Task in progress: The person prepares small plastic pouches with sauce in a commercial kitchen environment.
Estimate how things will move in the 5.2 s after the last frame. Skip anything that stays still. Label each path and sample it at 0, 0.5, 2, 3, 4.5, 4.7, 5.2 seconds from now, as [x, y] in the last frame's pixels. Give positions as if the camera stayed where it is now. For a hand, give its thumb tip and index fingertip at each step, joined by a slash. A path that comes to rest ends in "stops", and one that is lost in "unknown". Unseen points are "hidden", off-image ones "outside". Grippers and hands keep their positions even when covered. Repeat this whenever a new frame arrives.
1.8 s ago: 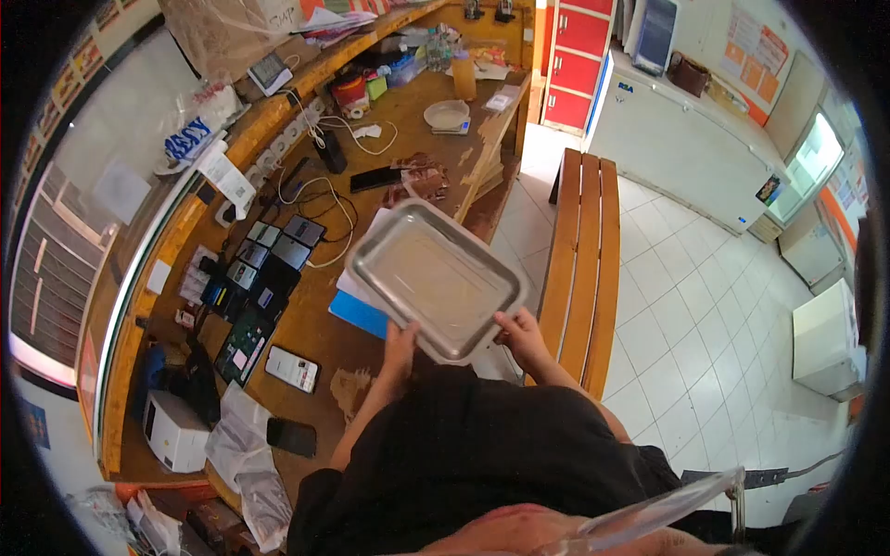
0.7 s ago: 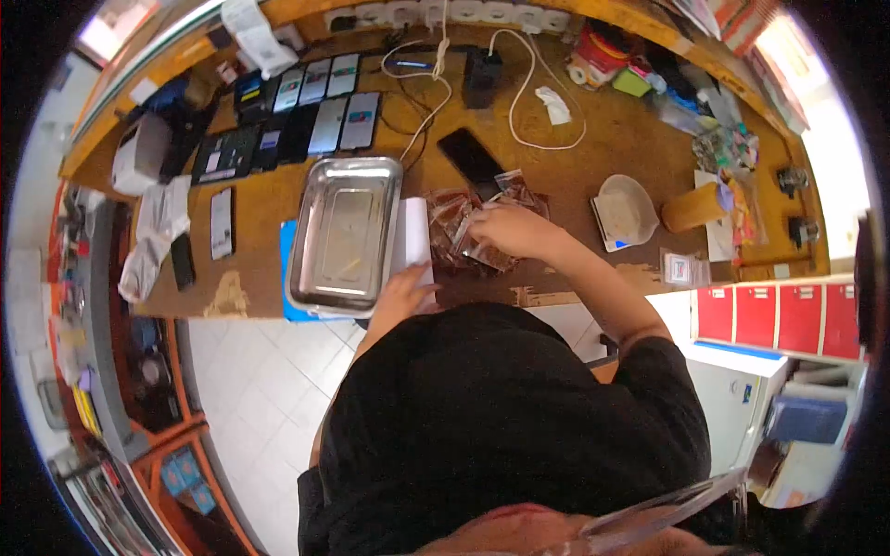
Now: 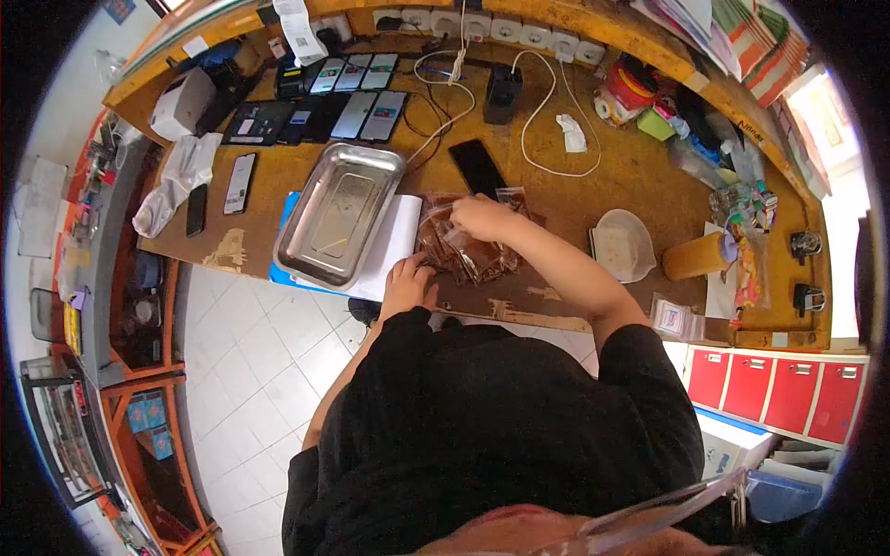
stack of brown sauce pouches: hidden [443, 279] [441, 296] [436, 301] [427, 299] stops
left hand: [433, 290]/[430, 270] [425, 281]/[430, 276] [423, 308]/[430, 298] [414, 314]/[423, 299] [403, 312]/[415, 297] [402, 302]/[407, 289] [403, 296]/[404, 288]
right hand: [465, 227]/[466, 226] [450, 207]/[450, 202] [430, 256]/[444, 250] [439, 250]/[437, 248] [430, 248]/[428, 245] [430, 293]/[425, 288] [442, 294]/[431, 287]

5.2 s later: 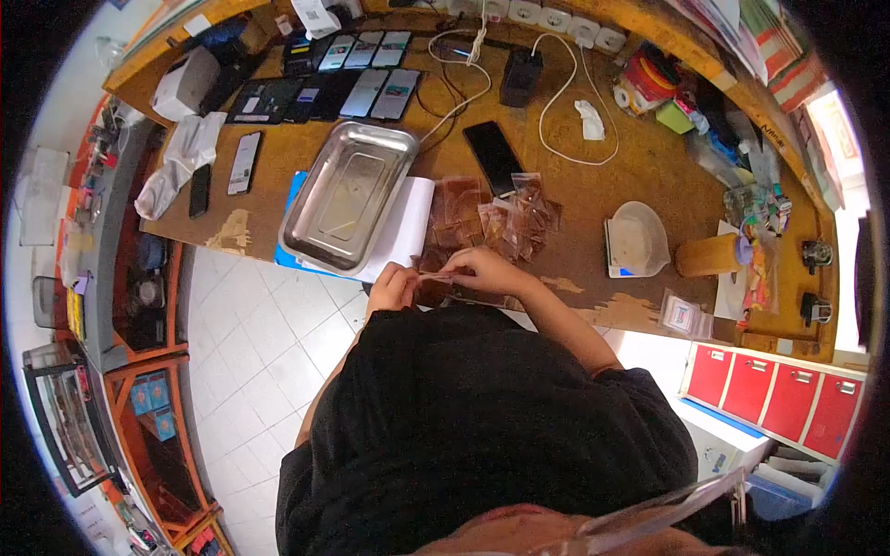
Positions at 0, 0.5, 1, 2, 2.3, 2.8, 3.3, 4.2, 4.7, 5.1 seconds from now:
left hand: [413, 282]/[415, 275] [417, 284]/[420, 277] [415, 286]/[417, 280] [410, 291]/[418, 281] [411, 291]/[419, 281] [411, 292]/[420, 281] [413, 292]/[419, 284] [413, 281]/[418, 273] [413, 290]/[422, 282] [412, 301]/[421, 292]
right hand: [454, 281]/[442, 274] [449, 268]/[438, 263] [458, 266]/[446, 258] [473, 188]/[471, 184] [449, 184]/[449, 181] [451, 193]/[452, 184] [447, 199]/[456, 195] [427, 249]/[426, 235] [465, 200]/[463, 191] [476, 206]/[475, 196]

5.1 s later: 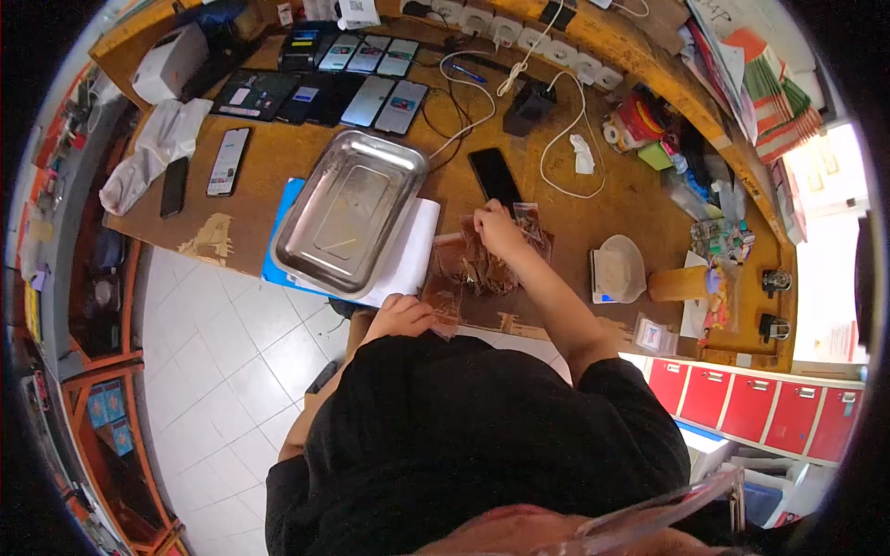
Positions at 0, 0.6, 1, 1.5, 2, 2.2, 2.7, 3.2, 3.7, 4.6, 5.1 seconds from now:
stack of brown sauce pouches: [444, 311] [444, 313] [445, 310] [446, 313] [449, 316] [449, 315] [459, 321] [457, 318] [458, 308] stops
brown sauce pouch: [528, 229] [525, 242] [525, 253] [527, 262] [535, 270] [547, 252] [538, 230] hidden hidden hidden hidden
left hand: [421, 327]/[431, 319] [421, 329]/[431, 319] [422, 328]/[433, 319] [424, 331]/[435, 321] [425, 333]/[437, 320] [426, 333]/[437, 321] [438, 326]/[451, 316] [439, 319]/[449, 309] [433, 315]/[446, 309] [433, 325]/[443, 315] [434, 323]/[444, 316]
right hand: [477, 232]/[477, 222] [519, 231]/[519, 231] [534, 246]/[532, 245] [555, 259]/[549, 258] [537, 258]/[531, 258] [552, 247]/[547, 245] [543, 208]/[541, 207] [456, 307]/[447, 300] [510, 237]/[503, 229] [519, 246]/[523, 241] [518, 251]/[519, 244]

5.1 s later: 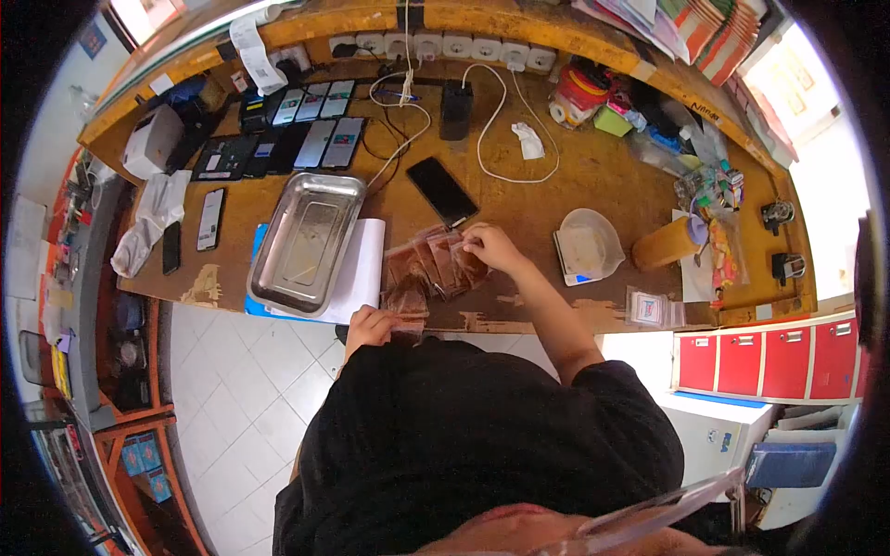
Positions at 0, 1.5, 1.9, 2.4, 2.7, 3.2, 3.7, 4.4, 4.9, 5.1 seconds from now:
stainless steel tray: [306, 245] [306, 245] [306, 245] [306, 245] [306, 245] [300, 247] [304, 267] [299, 262] stops
stack of brown sauce pouches: [407, 314] [411, 310] [410, 316] [407, 319] [403, 317] [368, 290] [291, 256] [291, 237] [297, 224] [295, 219]
left hand: [388, 329]/[394, 321] [387, 332]/[396, 321] [388, 334]/[397, 323] [393, 324]/[397, 315] [391, 325]/[395, 314] [310, 303]/[294, 296] [315, 341]/[304, 335] [302, 260]/[255, 240] [296, 252]/[261, 228] [304, 237]/[262, 218]
right hand: [464, 248]/[465, 241] [447, 244]/[447, 237] [418, 249]/[412, 242] [402, 311]/[397, 306] [405, 313]/[402, 307] [369, 265]/[356, 265] [282, 238]/[282, 237] [282, 237]/[280, 208] [294, 199]/[304, 190] [299, 200]/[305, 176]

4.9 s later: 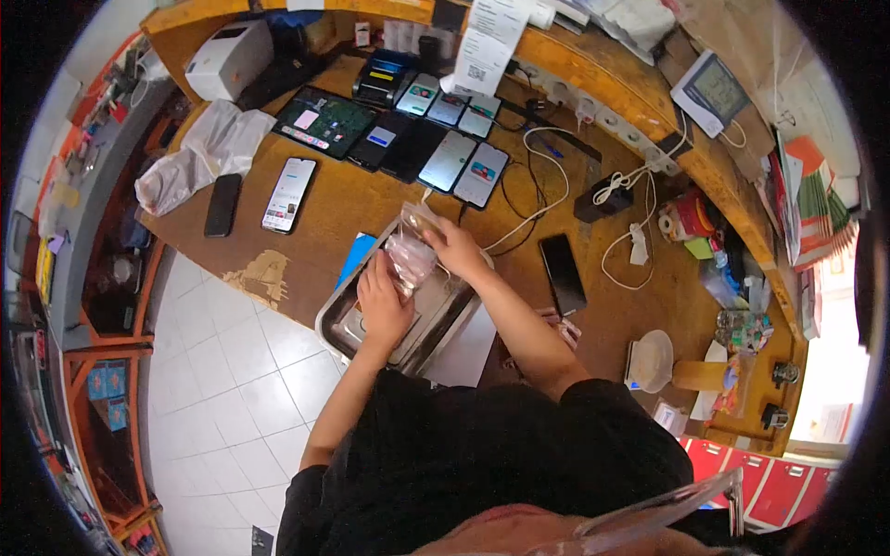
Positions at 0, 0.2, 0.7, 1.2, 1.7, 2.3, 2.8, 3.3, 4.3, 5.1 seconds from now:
small stack of brown sauce pouches: hidden hidden hidden [537, 348] [530, 390] [524, 402] [527, 407] [546, 406] [529, 402] [528, 405]
left hand: [410, 293]/[379, 254] [427, 282]/[384, 241] [486, 305]/[472, 265] [509, 336]/[511, 318] [525, 395]/[524, 389] [511, 406]/[519, 401] [512, 412]/[521, 408] [532, 413]/[543, 409] [508, 415]/[524, 409] [505, 418]/[523, 411]
right hand: [427, 232]/[435, 221] [440, 242]/[453, 215] [559, 338]/[559, 324] [554, 345]/[557, 339] [531, 389]/[533, 382] [568, 345]/[571, 342] [557, 333]/[558, 331] [547, 395]/[552, 380] [572, 350]/[574, 346] [569, 328]/[573, 328]

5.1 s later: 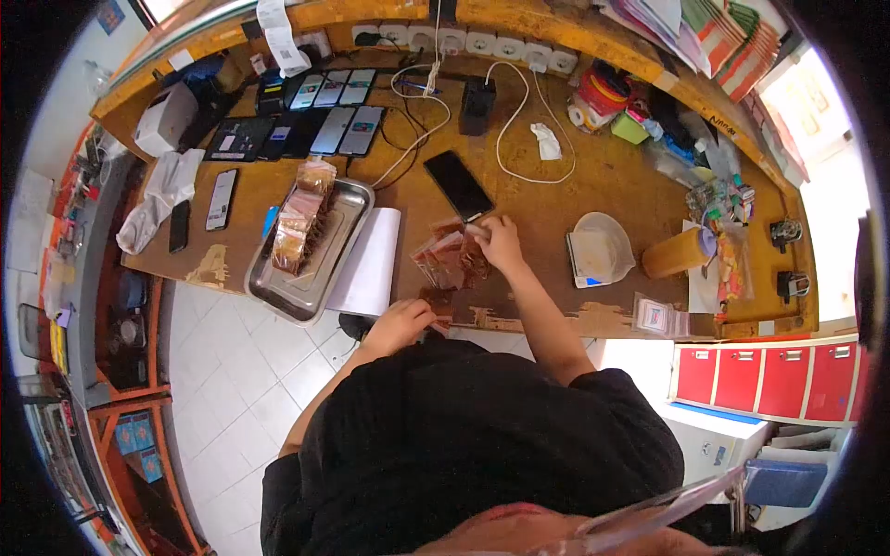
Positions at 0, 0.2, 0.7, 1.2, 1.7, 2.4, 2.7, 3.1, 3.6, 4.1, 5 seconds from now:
small stack of brown sauce pouches: [438, 311] [438, 310] [437, 311] [436, 310] [427, 314] [416, 309] stops
brown sauce pouch: [476, 250] [475, 251] [477, 251] [455, 257] [471, 288] hidden hidden hidden hidden hidden hidden
brown sauce pouch: hidden hidden hidden hidden [440, 234] [452, 241] [451, 239] [453, 252] [456, 265] [447, 276] [452, 268]
left hand: [418, 331]/[432, 318] [417, 332]/[431, 317] [418, 329]/[429, 317] [419, 331]/[431, 318] [408, 333]/[419, 316] [400, 329]/[409, 313] stops
right hand: [479, 233]/[485, 232] [481, 241]/[484, 231] [480, 244]/[485, 233] [450, 243]/[449, 238] [479, 284]/[477, 277] [453, 229]/[450, 222] [451, 229]/[448, 224] [461, 238]/[459, 238] [478, 270]/[477, 264] [445, 266]/[444, 257] [459, 249]/[457, 236]

